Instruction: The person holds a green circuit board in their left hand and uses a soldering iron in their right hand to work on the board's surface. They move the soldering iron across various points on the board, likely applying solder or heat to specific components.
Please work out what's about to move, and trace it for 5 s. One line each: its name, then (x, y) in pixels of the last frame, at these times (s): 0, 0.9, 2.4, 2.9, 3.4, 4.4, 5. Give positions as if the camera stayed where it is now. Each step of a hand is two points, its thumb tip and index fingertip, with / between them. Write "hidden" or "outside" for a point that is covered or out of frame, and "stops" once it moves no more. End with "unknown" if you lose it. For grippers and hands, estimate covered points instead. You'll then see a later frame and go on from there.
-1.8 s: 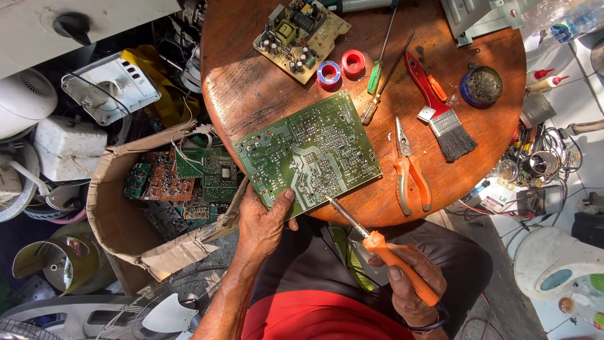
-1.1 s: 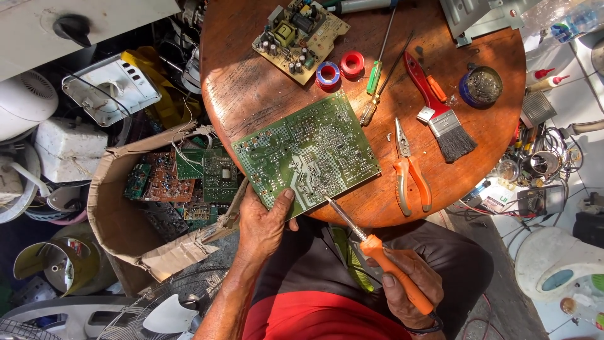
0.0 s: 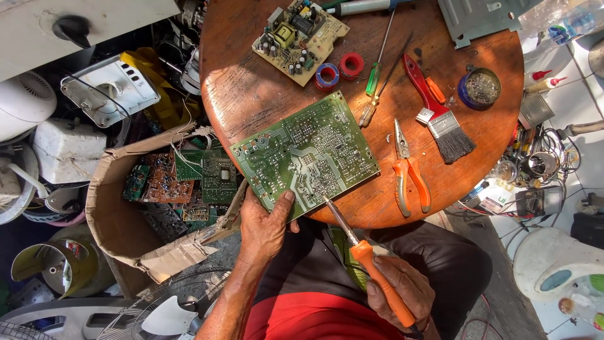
right hand: (370, 284)/(378, 262) (369, 284)/(379, 262) (374, 283)/(384, 261) (373, 279)/(383, 256) (373, 277)/(381, 254) (380, 272)/(382, 249) (381, 271)/(385, 248)

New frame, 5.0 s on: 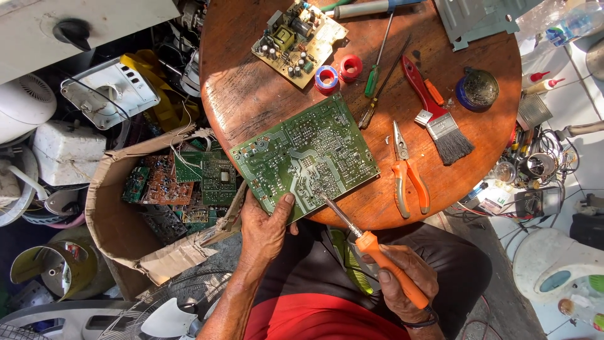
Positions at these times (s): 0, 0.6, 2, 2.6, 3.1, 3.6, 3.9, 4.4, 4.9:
orange-handled soldering iron: (372, 248) (383, 235) (376, 244) (365, 255) (376, 259) (374, 247) (381, 237) (385, 232) (389, 231)
right hand: (381, 271)/(385, 249) (400, 250)/(392, 233) (387, 268)/(389, 247) (367, 277)/(374, 257) (376, 285)/(383, 264) (383, 270)/(384, 248) (398, 253)/(395, 236) (405, 246)/(396, 228) (409, 243)/(396, 227)

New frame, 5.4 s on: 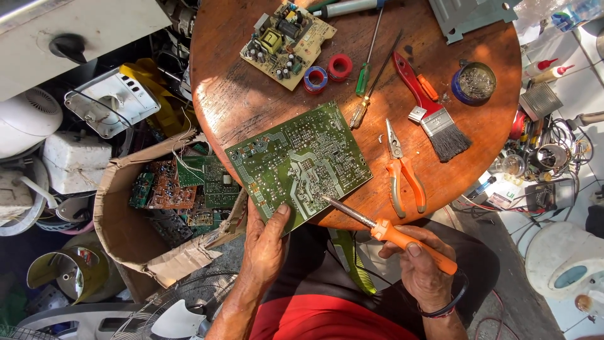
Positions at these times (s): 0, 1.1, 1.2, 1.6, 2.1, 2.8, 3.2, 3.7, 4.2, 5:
large green circuit board: (299, 168) (302, 167) (303, 166) (293, 162) (284, 152) (297, 169) (310, 193) (304, 197) (307, 194) (321, 174)
orange-handled soldering iron: (388, 233) (386, 248) (387, 249) (388, 250) (400, 260) (433, 253) (390, 209) (381, 213) (391, 240) (414, 221)
left hand: (284, 207)/(271, 180) (277, 199)/(272, 177) (277, 197)/(265, 176) (279, 215)/(255, 174) (250, 194)/(224, 175) (241, 216)/(232, 199) (251, 210)/(252, 188) (286, 232)/(249, 197) (289, 230)/(256, 199) (292, 206)/(276, 190)
right hand: (411, 246)/(398, 229) (402, 269)/(398, 247) (403, 270)/(400, 246) (403, 274)/(403, 250) (423, 286)/(418, 257) (448, 311)/(456, 283) (365, 241)/(390, 232) (366, 238)/(379, 234) (372, 280)/(390, 261) (393, 247)/(418, 237)

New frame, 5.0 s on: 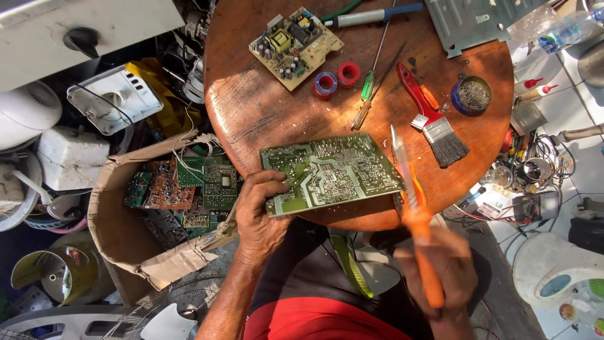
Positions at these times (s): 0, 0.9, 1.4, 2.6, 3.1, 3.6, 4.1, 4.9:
large green circuit board: (330, 174) (326, 192) (324, 195) (326, 199) (327, 200) stops
orange-handled soldering iron: (418, 222) (416, 267) (393, 293) (388, 296) (392, 294) (409, 296) (395, 302) (394, 303)
left hand: (302, 205)/(286, 189) (314, 229)/(270, 189) (312, 233)/(273, 200) (313, 239)/(277, 211) (313, 240)/(278, 212) (316, 244)/(282, 213) (323, 240)/(285, 215) (323, 242)/(287, 216)
right hand: (397, 247)/(423, 238) (425, 299)/(430, 271) (408, 318)/(410, 293) (405, 322)/(407, 298) (411, 319)/(409, 292) (428, 329)/(426, 293) (407, 333)/(403, 307) (406, 334)/(408, 306)

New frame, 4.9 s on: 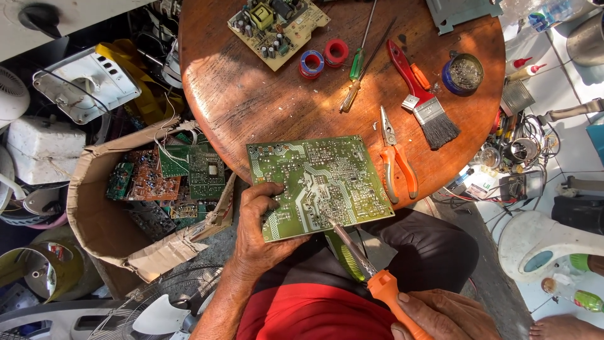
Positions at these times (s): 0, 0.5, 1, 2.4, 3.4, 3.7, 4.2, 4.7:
large green circuit board: (319, 187) (318, 187) (318, 186) (317, 185) (321, 179) (318, 168) (306, 154) (306, 155)
orange-handled soldering iron: (385, 288) (383, 290) (379, 291) (383, 282) (422, 271) (437, 182) (385, 162) (387, 158)
left hand: (312, 230)/(273, 205) (313, 233)/(275, 206) (312, 231)/(273, 206) (310, 230)/(271, 204) (310, 220)/(264, 194) (304, 196)/(258, 170) (292, 179)/(245, 159) (297, 170)/(289, 175)
right hand: (397, 318)/(399, 291) (395, 319)/(390, 297) (385, 320)/(381, 303) (398, 309)/(394, 287) (438, 301)/(435, 274) (410, 218)/(436, 199) (370, 185)/(388, 174) (370, 185)/(392, 173)

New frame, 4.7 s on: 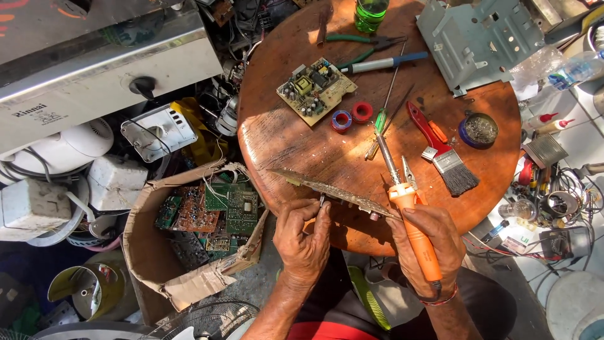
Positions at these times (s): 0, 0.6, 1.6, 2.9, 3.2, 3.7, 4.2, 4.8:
large green circuit board: (334, 194) (331, 200) (338, 208) (324, 205) (322, 205) (320, 203) stops
orange-handled soldering iron: (405, 200) (402, 210) (408, 225) (377, 300) (376, 298) (375, 298) (377, 300) (369, 299)
left hand: (326, 206)/(319, 210) (305, 211)/(307, 214) (305, 256)/(317, 234) (306, 244)/(312, 231) (305, 245)/(310, 232) (307, 245)/(313, 230) (307, 245)/(312, 231) (306, 245)/(306, 231)
right hand: (390, 224)/(409, 213) (389, 235)/(406, 224) (400, 251)/(410, 238) (380, 330)/(385, 307) (379, 330)/(386, 305) (380, 325)/(386, 304) (380, 327)/(385, 307) (370, 324)/(378, 307)

